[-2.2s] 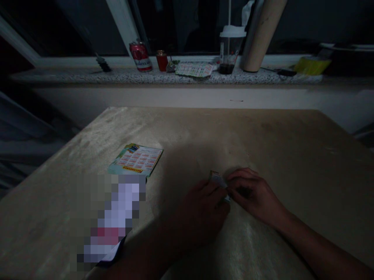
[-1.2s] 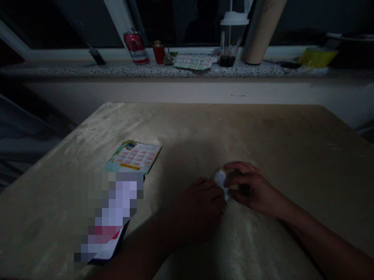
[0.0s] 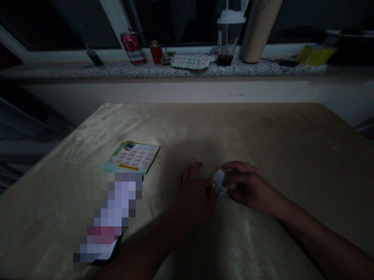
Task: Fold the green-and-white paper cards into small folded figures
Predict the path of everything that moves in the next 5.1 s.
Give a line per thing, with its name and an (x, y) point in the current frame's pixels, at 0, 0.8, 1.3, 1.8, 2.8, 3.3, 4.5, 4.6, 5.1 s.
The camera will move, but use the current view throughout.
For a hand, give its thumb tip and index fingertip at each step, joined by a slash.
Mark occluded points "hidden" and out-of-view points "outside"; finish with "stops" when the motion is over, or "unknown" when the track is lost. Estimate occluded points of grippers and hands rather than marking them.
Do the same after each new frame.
left hand: (214, 190)/(213, 190) (212, 189)/(210, 193) (213, 189)/(210, 192) (212, 189)/(210, 192) (214, 189)/(210, 192) (213, 188)/(210, 191) (222, 193)/(217, 183) (225, 194)/(217, 182) (230, 194)/(216, 180)
right hand: (231, 191)/(224, 188) (231, 191)/(224, 188) (230, 191)/(224, 188) (230, 190)/(224, 188) (231, 190)/(223, 188) (234, 194)/(214, 184) stops

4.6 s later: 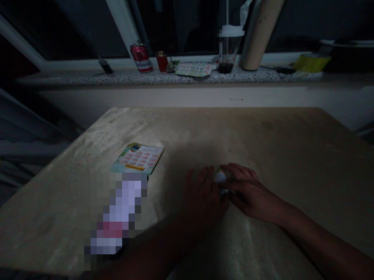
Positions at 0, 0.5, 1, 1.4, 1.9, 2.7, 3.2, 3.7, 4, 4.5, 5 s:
left hand: (226, 194)/(219, 183) (232, 195)/(218, 181) (222, 193)/(216, 186) (215, 192)/(213, 191) (203, 195)/(205, 194) (215, 192)/(213, 175) (215, 182)/(206, 171) (225, 181)/(218, 183) (222, 179)/(217, 183) (202, 168)/(203, 167) (221, 181)/(223, 181)
right hand: (234, 194)/(216, 186) (233, 190)/(216, 187) (230, 192)/(214, 186) (230, 192)/(215, 186) (230, 193)/(216, 187) (228, 191)/(223, 184) (229, 181)/(230, 186) (233, 185)/(229, 185) (232, 187)/(230, 187) (237, 185)/(234, 185) (233, 182)/(232, 183)

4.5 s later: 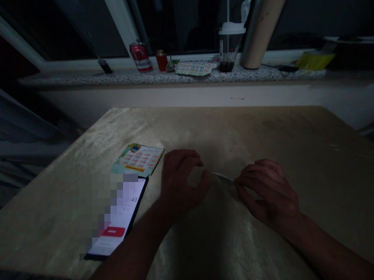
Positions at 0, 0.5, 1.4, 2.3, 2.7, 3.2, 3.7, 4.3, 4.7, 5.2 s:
folded green-and-white paper card: (224, 180) (223, 183) (230, 185) (224, 198) (224, 202) (226, 207) (226, 202) (223, 192) (223, 198) (224, 198)
left hand: (203, 169)/(204, 168) (223, 182)/(224, 183) (231, 191)/(232, 196) (224, 185)/(222, 188) (232, 187)/(225, 190) (235, 190)/(228, 192) (229, 182)/(221, 184) (220, 175)/(215, 179) (221, 187)/(222, 188) (217, 200)/(223, 199)
right hand: (239, 186)/(236, 187) (234, 183)/(234, 184) (236, 186)/(235, 187) (232, 193)/(235, 198) (232, 202)/(238, 207) (235, 214)/(245, 222) (237, 203)/(242, 218) (235, 190)/(229, 181) (233, 194)/(226, 194) (234, 201)/(227, 204)

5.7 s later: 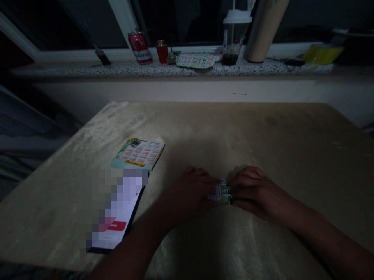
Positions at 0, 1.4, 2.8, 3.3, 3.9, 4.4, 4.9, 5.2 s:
left hand: (216, 204)/(223, 195) (216, 199)/(225, 193) (219, 189)/(213, 190) (219, 189)/(213, 192) (220, 192)/(213, 193) (218, 193)/(211, 193) stops
right hand: (233, 205)/(225, 199) (235, 199)/(229, 200) (229, 191)/(229, 195) (225, 192)/(229, 193) (225, 193)/(229, 193) (235, 193)/(238, 192) (236, 190)/(241, 190) (231, 192)/(236, 195)

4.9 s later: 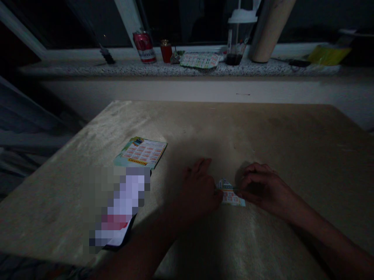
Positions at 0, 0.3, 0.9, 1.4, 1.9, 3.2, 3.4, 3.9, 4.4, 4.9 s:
folded green-and-white paper card: (228, 194) (227, 192) (224, 193) (225, 191) (230, 187) (235, 199) (236, 200) (229, 184) (232, 182) (241, 183)
left hand: (221, 192)/(214, 193) (220, 193)/(211, 192) (208, 193)/(201, 191) (215, 194)/(221, 180) (232, 192)/(230, 186) (237, 203)/(233, 201) (236, 201)/(232, 201) (233, 187)/(229, 183) (232, 188)/(224, 177) (233, 191)/(223, 177)
right hand: (238, 191)/(243, 190) (232, 193)/(238, 195) (232, 193)/(235, 190) (232, 189)/(234, 189) (235, 191)/(235, 189) (237, 192)/(238, 199) (239, 190)/(237, 197) (238, 190)/(239, 196) stops

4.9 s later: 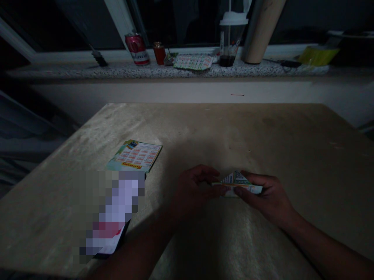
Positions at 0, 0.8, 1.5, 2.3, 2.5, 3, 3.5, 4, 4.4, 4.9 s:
folded green-and-white paper card: (236, 184) (240, 181) (242, 181) (239, 183) (239, 182) (238, 182) (238, 186) (236, 184) (231, 179) (222, 186)
left hand: (228, 192)/(218, 178) (221, 187)/(209, 182) (221, 183)/(219, 182) (222, 184)/(219, 190) (222, 184)/(219, 191) (223, 184)/(215, 196) (223, 188)/(219, 197) (222, 188)/(212, 196) (218, 181)/(212, 190) (223, 187)/(218, 194)
right hand: (234, 189)/(232, 195) (234, 185)/(234, 191) (236, 184)/(236, 191) (233, 187)/(233, 193) (233, 187)/(235, 195) (233, 188)/(229, 191) (233, 191)/(227, 192) (231, 190)/(226, 190) (235, 184)/(236, 192) (230, 190)/(232, 196)

